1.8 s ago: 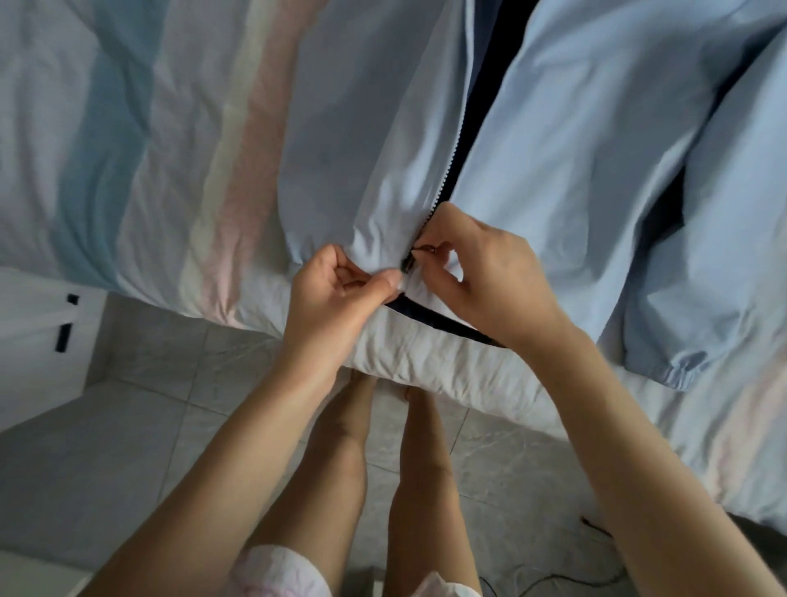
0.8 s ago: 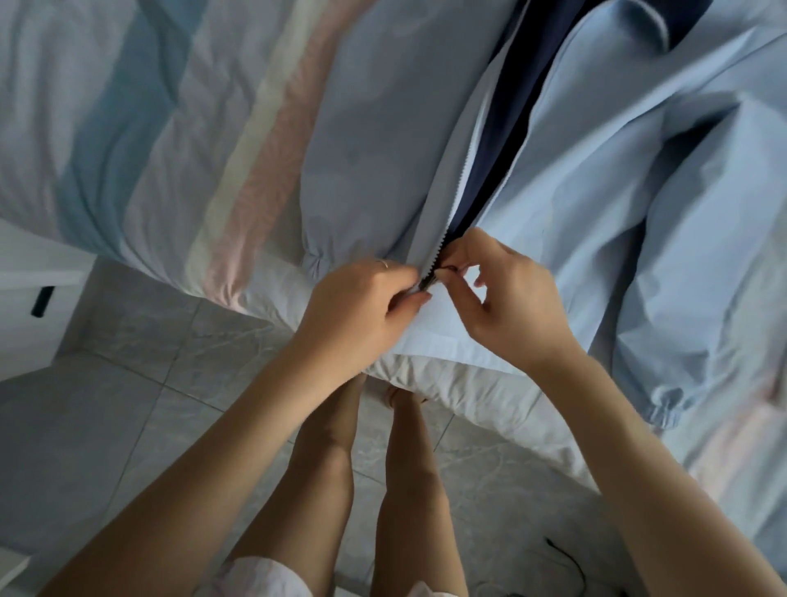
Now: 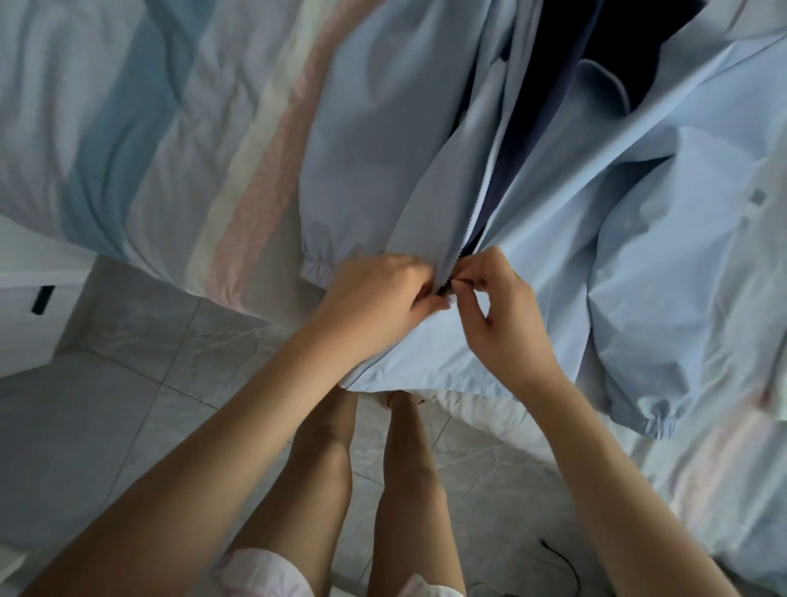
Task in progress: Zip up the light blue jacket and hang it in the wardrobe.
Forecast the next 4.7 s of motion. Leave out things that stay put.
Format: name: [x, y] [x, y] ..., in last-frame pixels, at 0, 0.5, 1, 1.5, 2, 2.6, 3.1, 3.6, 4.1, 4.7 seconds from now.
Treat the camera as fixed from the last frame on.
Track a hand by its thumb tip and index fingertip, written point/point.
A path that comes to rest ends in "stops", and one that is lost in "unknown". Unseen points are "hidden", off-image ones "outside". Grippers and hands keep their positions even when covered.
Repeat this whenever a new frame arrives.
light blue jacket with navy collar: [498, 197] [502, 214] [504, 198] [504, 200] [500, 192] [533, 249] hidden hidden hidden hidden
left hand: [450, 290]/[415, 290] [415, 327]/[384, 340] [459, 264]/[424, 250] [432, 293]/[395, 305] [460, 236]/[420, 215] [365, 239]/[410, 232] unknown
right hand: [462, 278]/[459, 278] [517, 220]/[519, 218] [490, 228]/[491, 225] [585, 158]/[594, 154] [512, 228]/[509, 228] [420, 354]/[425, 359] unknown

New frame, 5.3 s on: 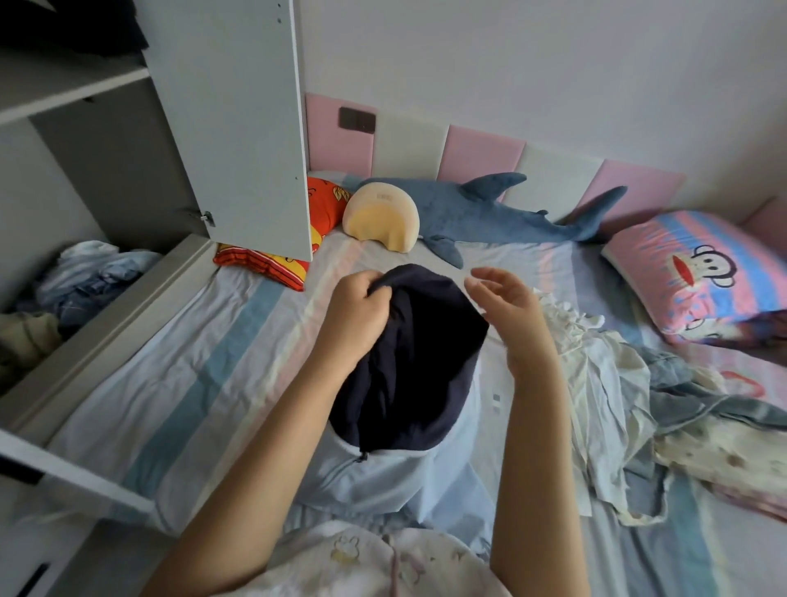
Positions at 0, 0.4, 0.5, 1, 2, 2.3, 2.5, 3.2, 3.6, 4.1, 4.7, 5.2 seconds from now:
light blue jacket with navy collar: [393, 455] [374, 452] [369, 451] [375, 443] [421, 421] [449, 426] [467, 425] [431, 373] [369, 356] [303, 361] [382, 369] [444, 336]
left hand: [385, 284]/[398, 295] [351, 270]/[368, 266] [349, 271]/[361, 265] [359, 288]/[366, 282] [340, 272]/[374, 273] [428, 384]/[430, 338] [450, 438]/[437, 333] [423, 231]/[435, 233] [327, 178]/[338, 183] [247, 174]/[266, 174] [232, 255]/[251, 249] [332, 243]/[325, 230]
right hand: [467, 277]/[466, 272] [422, 320]/[408, 322] [407, 324]/[395, 327] [424, 321]/[434, 313] [514, 309]/[484, 265] [553, 292]/[539, 242] [582, 295]/[587, 245] [499, 339]/[502, 319] [446, 292]/[431, 286] [343, 310]/[341, 294] [457, 243]/[474, 249] [591, 178]/[607, 179]

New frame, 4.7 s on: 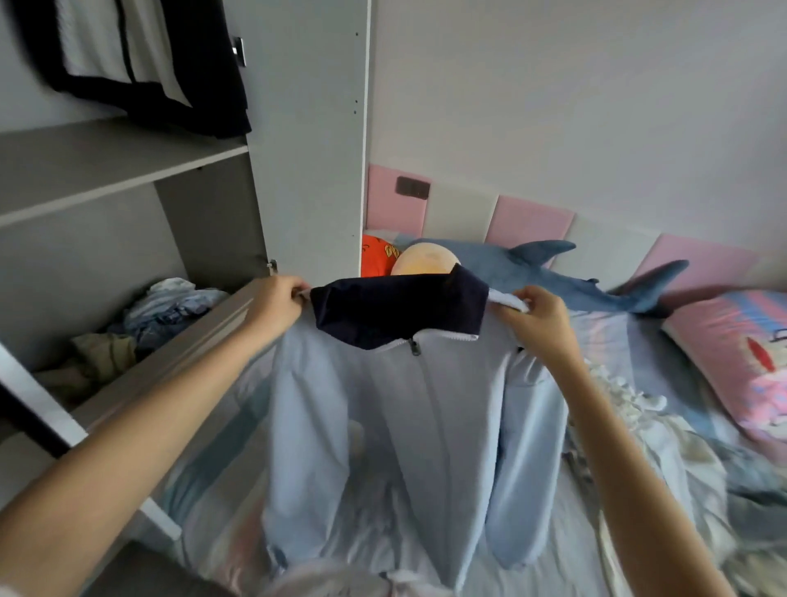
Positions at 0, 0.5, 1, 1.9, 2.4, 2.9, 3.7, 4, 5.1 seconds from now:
light blue jacket with navy collar: [412, 418] [473, 390] [535, 442] [477, 401] [451, 448] [434, 476] [416, 476] [408, 496] [426, 476]
pink wire hanger: [498, 422] [498, 422] [498, 422] [498, 422] [498, 422] [498, 422] [498, 422] [490, 429] [495, 399]
left hand: [291, 299]/[307, 294] [377, 294]/[372, 283] [394, 330]/[392, 341] [365, 283]/[369, 280] [467, 308]/[461, 329] [403, 343]/[388, 354] [383, 415]/[387, 402] [360, 451]/[364, 439] [408, 414]/[408, 413]
right hand: [494, 304]/[510, 311] [623, 253]/[637, 255] [686, 249]/[681, 256] [673, 318]/[689, 356] [566, 383]/[556, 397] [552, 396]/[557, 415] [486, 445]/[476, 421] [491, 445]/[489, 443] [493, 403]/[495, 386]

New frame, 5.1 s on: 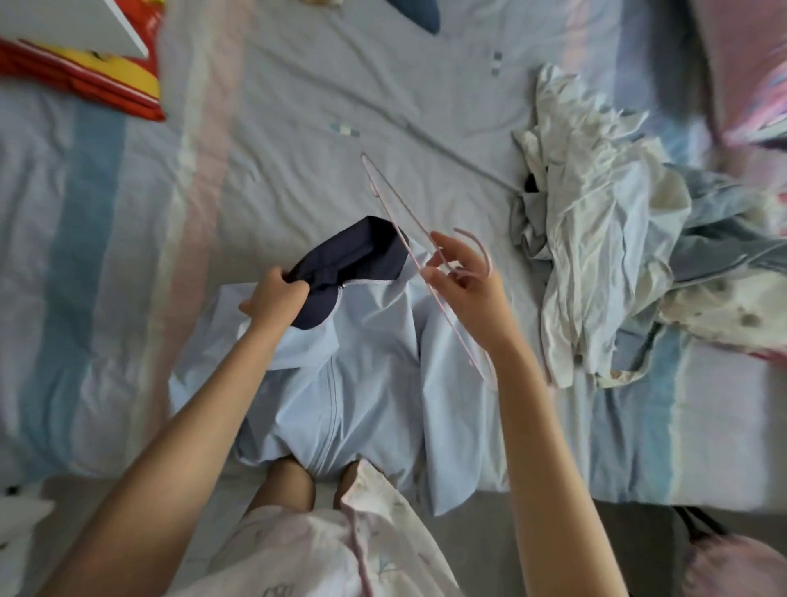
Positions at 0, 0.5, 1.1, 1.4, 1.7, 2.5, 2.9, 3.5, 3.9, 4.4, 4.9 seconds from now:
light blue jacket with navy collar: [344, 369] [326, 552] outside outside outside outside outside outside outside outside outside
left hand: [297, 288]/[297, 282] [222, 387]/[216, 379] outside outside outside [94, 486]/[105, 444] outside/[234, 526] unknown

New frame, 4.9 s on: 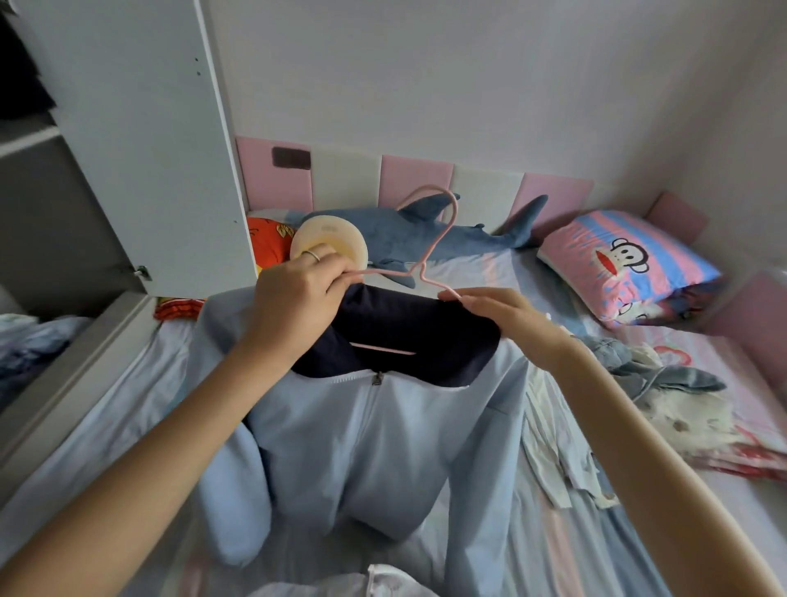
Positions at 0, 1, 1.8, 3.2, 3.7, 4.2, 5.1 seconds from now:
light blue jacket with navy collar: [369, 425] [350, 442] [355, 413] [303, 389] [301, 367] [347, 423] [321, 442]
pink wire hanger: [400, 308] [359, 309] [387, 290] [281, 269] [441, 311] [469, 425] [469, 425]
left hand: [357, 267]/[346, 273] [273, 268]/[297, 253] [356, 241]/[328, 223] [160, 304]/[161, 297] [337, 351]/[330, 346] [372, 503]/[372, 487] [239, 497]/[233, 512]
right hand: [460, 299]/[441, 300] [433, 359]/[415, 305] [360, 233]/[363, 262] [231, 219]/[226, 241] [430, 277]/[425, 277] [426, 461]/[444, 445] [270, 437]/[277, 429]

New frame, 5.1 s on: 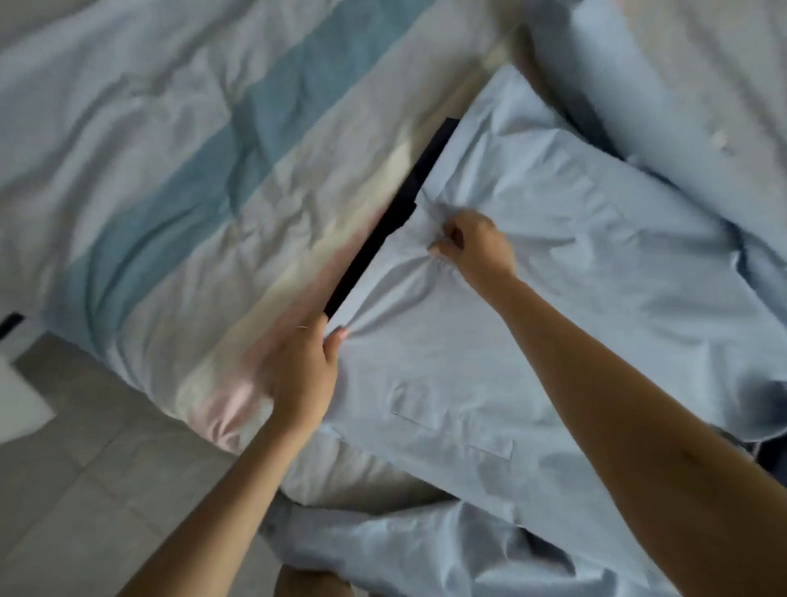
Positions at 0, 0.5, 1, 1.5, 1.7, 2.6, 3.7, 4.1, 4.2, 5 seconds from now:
light blue jacket with navy collar: [529, 332] [514, 322] [527, 315] [534, 307] [531, 307] [539, 302] [579, 309] [574, 322] [571, 321] [579, 329]
left hand: [345, 325]/[326, 341] [319, 336]/[302, 344] [322, 296]/[317, 314] [389, 245]/[361, 254] [438, 166]/[418, 175] [521, 143]/[513, 86] [358, 324]/[318, 285] [310, 351]/[285, 354] [302, 349]/[281, 348] [437, 429]/[448, 366]
right hand: [435, 245]/[452, 235] [435, 180]/[441, 176] [547, 52]/[546, 44] [572, 116]/[601, 113] [610, 183]/[634, 168] [668, 168]/[684, 137] [498, 421]/[527, 364] [476, 564]/[497, 471] [496, 568]/[532, 473] [564, 526]/[600, 487]

